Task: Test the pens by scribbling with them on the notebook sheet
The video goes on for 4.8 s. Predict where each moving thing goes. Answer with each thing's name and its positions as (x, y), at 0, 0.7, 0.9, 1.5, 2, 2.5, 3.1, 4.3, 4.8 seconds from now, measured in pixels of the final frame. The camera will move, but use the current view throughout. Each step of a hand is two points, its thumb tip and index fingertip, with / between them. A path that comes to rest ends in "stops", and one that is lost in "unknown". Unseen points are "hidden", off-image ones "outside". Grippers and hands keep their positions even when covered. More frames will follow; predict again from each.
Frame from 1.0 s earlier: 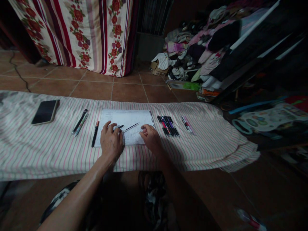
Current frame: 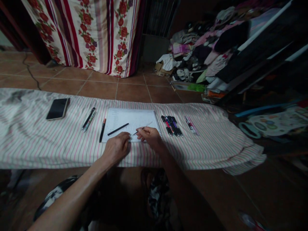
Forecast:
black pen: (118, 129) (118, 129) (118, 129) (122, 128) (122, 128) (131, 131) (135, 133) (133, 129) (131, 129)
thin ink refill: (142, 128) (142, 129) (143, 128) (161, 118) (162, 116) (156, 120) (155, 120) hidden hidden
left hand: (126, 140)/(130, 139) (126, 144)/(130, 144) (126, 143)/(130, 142) (120, 133)/(122, 129) (118, 132)/(121, 129) (127, 135)/(130, 132) (130, 137)/(133, 134) (131, 134)/(131, 132) (130, 134)/(130, 133)
right hand: (138, 129)/(136, 132) (139, 131)/(137, 135) (140, 129)/(139, 133) (159, 120)/(156, 118) (161, 119)/(160, 117) (159, 117)/(156, 119) (158, 117)/(154, 119) (147, 124)/(144, 124) (145, 131)/(146, 130)

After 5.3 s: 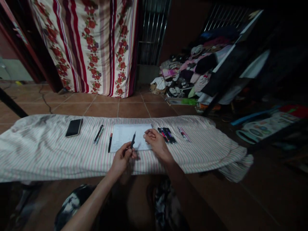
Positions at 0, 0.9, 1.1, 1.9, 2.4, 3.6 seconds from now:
black pen: (132, 142) outside outside outside outside outside
small pen tip cone: (145, 133) outside outside outside hidden hidden
left hand: (133, 149)/(133, 144) outside unknown
right hand: (144, 137)/(146, 135) outside unknown

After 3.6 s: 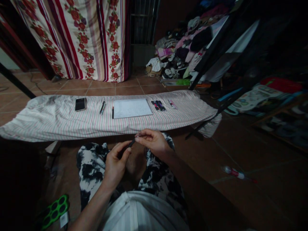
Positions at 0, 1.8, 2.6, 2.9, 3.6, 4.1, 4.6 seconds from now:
right hand: (135, 140)/(136, 138) (117, 156)/(111, 152) (127, 135)/(130, 136) (129, 134)/(126, 133) (129, 135)/(127, 133) (128, 133)/(127, 135) (127, 134)/(129, 135)

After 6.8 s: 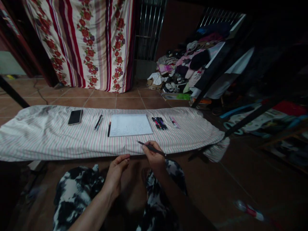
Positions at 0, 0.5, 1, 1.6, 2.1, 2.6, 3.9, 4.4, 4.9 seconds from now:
black pen: (152, 148) (164, 131) (162, 132) (159, 132) (159, 132) (159, 132) hidden (158, 132) (169, 129)
left hand: (130, 160)/(130, 156) (139, 144)/(141, 140) (144, 141)/(147, 136) stops
right hand: (144, 146)/(145, 146) (157, 127)/(156, 128) (155, 130)/(154, 133) (153, 132)/(152, 133) unknown

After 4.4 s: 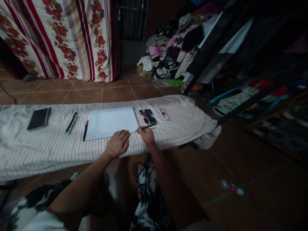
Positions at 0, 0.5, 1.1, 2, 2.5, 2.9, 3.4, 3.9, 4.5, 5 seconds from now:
black pen: (146, 128) (156, 124) (173, 112) (169, 112) stops
black pen with silver trim: (72, 122) (72, 122) (72, 122) (72, 122) (72, 122) (72, 122) (70, 121) (71, 121) (55, 112) (86, 111)
left hand: (128, 141)/(131, 134) (129, 141)/(131, 135) (129, 141)/(132, 135) (128, 141)/(131, 134) (108, 133)/(112, 126) (70, 128)/(74, 125) (63, 128)/(64, 128) (67, 127)/(68, 128) (62, 121)/(64, 124) (93, 116)/(92, 119)
right hand: (139, 128)/(137, 130) (147, 126)/(145, 127) (172, 117)/(174, 116) (156, 109)/(154, 108) (116, 122)/(116, 121) (112, 122)/(114, 121) (111, 122)/(112, 121) (109, 123)/(109, 123) (109, 123)/(109, 123) (106, 122)/(107, 121)

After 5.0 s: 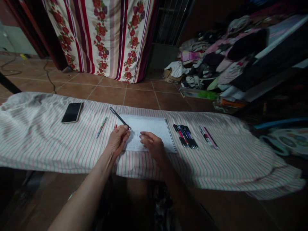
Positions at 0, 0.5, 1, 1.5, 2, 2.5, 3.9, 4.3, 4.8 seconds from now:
black pen with silver trim: (120, 119) (134, 132) (140, 135) (145, 137) (147, 137) (149, 139) (146, 138) (144, 138) (144, 139)
left hand: (129, 127)/(126, 130) (150, 135)/(146, 131) (153, 139)/(153, 139) (149, 140)/(148, 134) (147, 141)/(147, 136) (149, 142)/(149, 140) (146, 142)/(145, 140) (145, 142)/(143, 140) (144, 143)/(143, 141)
right hand: (141, 137)/(140, 134) (149, 133)/(149, 132) (157, 133)/(155, 136) (157, 133)/(154, 132) (158, 134)/(156, 135) (159, 134)/(155, 132) (162, 133)/(159, 133) (162, 135)/(164, 134) (163, 139)/(159, 136)

